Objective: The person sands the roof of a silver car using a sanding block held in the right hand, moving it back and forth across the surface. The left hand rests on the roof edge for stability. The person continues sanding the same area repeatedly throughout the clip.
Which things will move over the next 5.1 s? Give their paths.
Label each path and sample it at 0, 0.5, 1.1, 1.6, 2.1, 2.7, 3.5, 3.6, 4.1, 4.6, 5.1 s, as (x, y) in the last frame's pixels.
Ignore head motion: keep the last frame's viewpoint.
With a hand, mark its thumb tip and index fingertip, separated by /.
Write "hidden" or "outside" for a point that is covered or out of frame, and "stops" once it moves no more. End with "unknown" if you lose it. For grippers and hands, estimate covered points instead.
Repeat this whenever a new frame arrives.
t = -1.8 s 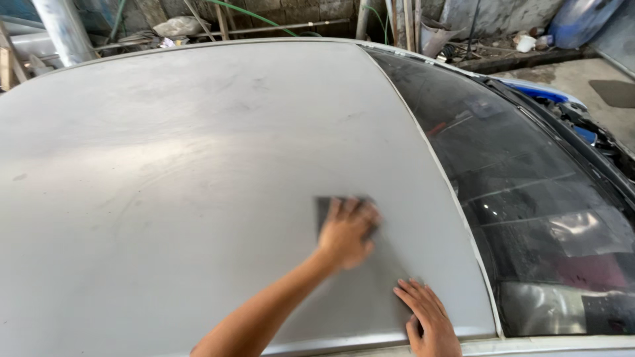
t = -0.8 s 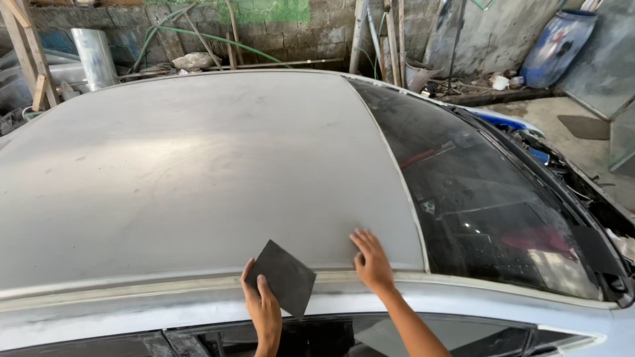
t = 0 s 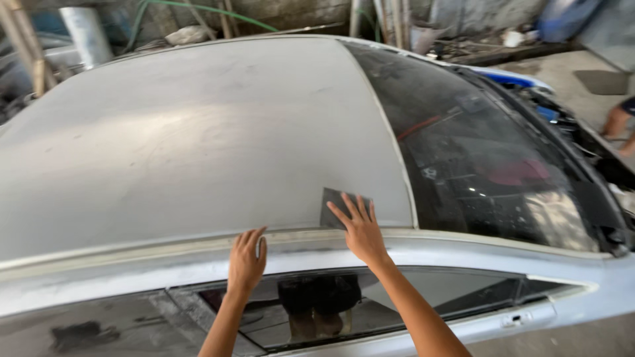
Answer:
dark gray sandpaper sheet: (345, 210) (327, 223) (368, 205) (391, 200) (374, 205) (284, 231) (347, 187) (303, 216) (300, 216) (320, 195) (329, 171)
left hand: (264, 240)/(264, 228) (272, 242)/(270, 242) (265, 252)/(265, 249) (266, 256)/(266, 250) (266, 258)/(267, 250) (269, 265)/(268, 253) (269, 261)/(268, 253) (269, 262)/(268, 251) (269, 263)/(267, 252) (268, 253)/(265, 251) (268, 266)/(265, 254)
right hand: (345, 230)/(327, 207) (333, 245)/(327, 208) (355, 219)/(354, 194) (363, 215)/(369, 187) (362, 224)/(366, 193) (307, 246)/(293, 217) (349, 205)/(341, 181) (323, 223)/(309, 202) (326, 216)/(312, 192) (330, 214)/(308, 191) (332, 190)/(322, 169)

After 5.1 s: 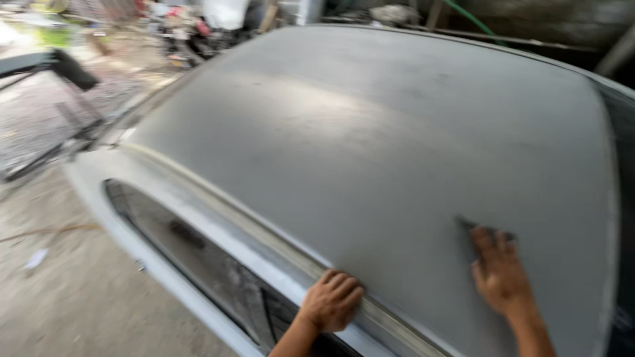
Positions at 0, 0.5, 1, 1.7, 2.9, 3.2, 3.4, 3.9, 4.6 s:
dark gray sandpaper sheet: (486, 243) (494, 231) (540, 234) (484, 231) (442, 215) (557, 240) (578, 241) (510, 208) (521, 211)
left hand: (354, 306)/(358, 292) (349, 307)/(356, 290) (348, 309)/(356, 292) (350, 312)/(356, 298) (347, 315)/(356, 301) (347, 320)/(355, 304) (349, 307)/(355, 299) (347, 316)/(355, 303) (351, 305)/(357, 300)
right hand: (475, 266)/(477, 235) (473, 255)/(475, 222) (504, 243)/(522, 215) (468, 255)/(472, 224) (433, 245)/(423, 210) (537, 253)/(557, 232) (577, 243)/(581, 241) (498, 226)/(513, 197) (502, 223)/(509, 198)

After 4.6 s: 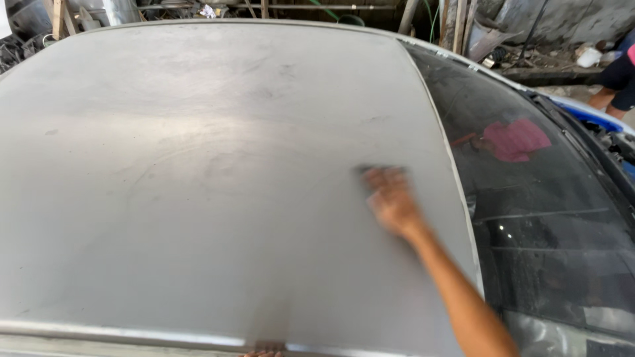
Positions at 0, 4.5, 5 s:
dark gray sandpaper sheet: (383, 181) (335, 245) (343, 246)
right hand: (373, 197)/(371, 173) (354, 262)/(338, 238) (359, 282)/(340, 251)

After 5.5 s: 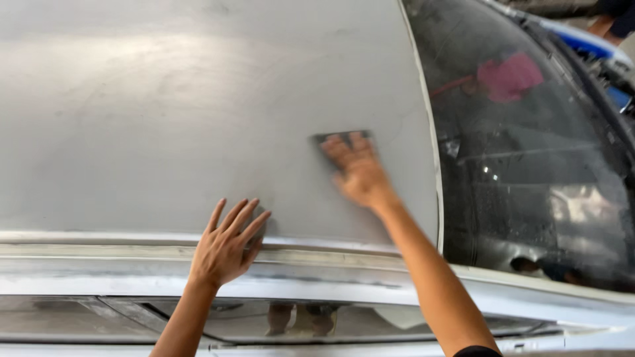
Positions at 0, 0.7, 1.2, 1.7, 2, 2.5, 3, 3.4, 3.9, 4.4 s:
dark gray sandpaper sheet: (343, 151) (324, 197) (318, 189) (282, 175) (302, 201) (297, 204) (270, 190) (289, 187) (280, 181) (258, 175)
left hand: (259, 242)/(265, 212) (270, 220)/(271, 195) (267, 211)/(268, 190) (216, 207)/(217, 187) (212, 206)/(208, 186) (206, 211)/(202, 191) (205, 211)/(203, 190) (208, 213)/(203, 188) (203, 212)/(199, 187) (202, 214)/(199, 188)
right hand: (335, 186)/(328, 154) (326, 210)/(323, 178) (324, 205)/(320, 176) (281, 197)/(276, 168) (297, 220)/(295, 185) (292, 229)/(285, 191) (264, 203)/(259, 172) (278, 195)/(273, 166) (276, 191)/(268, 164) (256, 192)/(247, 165)

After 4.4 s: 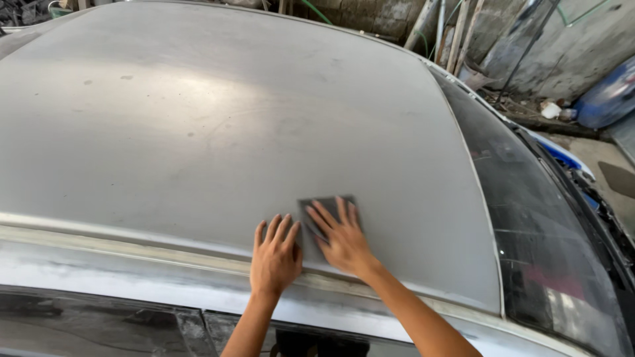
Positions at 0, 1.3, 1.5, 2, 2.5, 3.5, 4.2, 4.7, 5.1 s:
dark gray sandpaper sheet: (329, 218) (390, 177) (300, 204) (326, 194) (380, 237) (357, 233) (372, 231) (396, 227) (364, 215)
left hand: (294, 245)/(296, 221) (278, 246)/(282, 225) (278, 246)/(283, 224) (284, 246)/(288, 225) (293, 246)/(294, 227) (349, 252)/(352, 244) (404, 253)/(404, 218) (413, 252)/(421, 224) (383, 240)/(386, 209)
right hand: (325, 233)/(321, 208) (367, 184)/(374, 162) (298, 228)/(289, 200) (321, 206)/(316, 180) (368, 249)/(364, 227) (362, 259)/(362, 242) (417, 279)/(421, 253) (420, 290)/(425, 261) (422, 293)/(425, 264)

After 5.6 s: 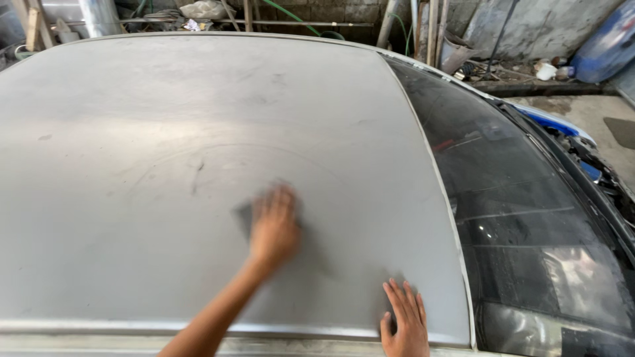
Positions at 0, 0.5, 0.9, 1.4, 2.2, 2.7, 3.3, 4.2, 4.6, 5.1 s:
dark gray sandpaper sheet: (266, 214) (240, 161) (280, 151) (282, 145) (383, 190) (345, 207) (271, 193) (115, 268) (303, 293) (332, 262)
left hand: (289, 227)/(285, 197) (275, 152)/(264, 132) (307, 149)/(300, 135) (310, 144)/(304, 130) (393, 202)/(399, 185) (354, 216)/(355, 189) (291, 205)/(291, 182) (151, 252)/(136, 227) (329, 328)/(338, 290) (358, 287)/(363, 254)
right hand: (390, 314)/(390, 285) (390, 317)/(391, 287) (390, 321)/(391, 289) (392, 322)/(392, 291) (393, 320)/(392, 289) (392, 311)/(392, 280) (388, 303)/(389, 275) stops

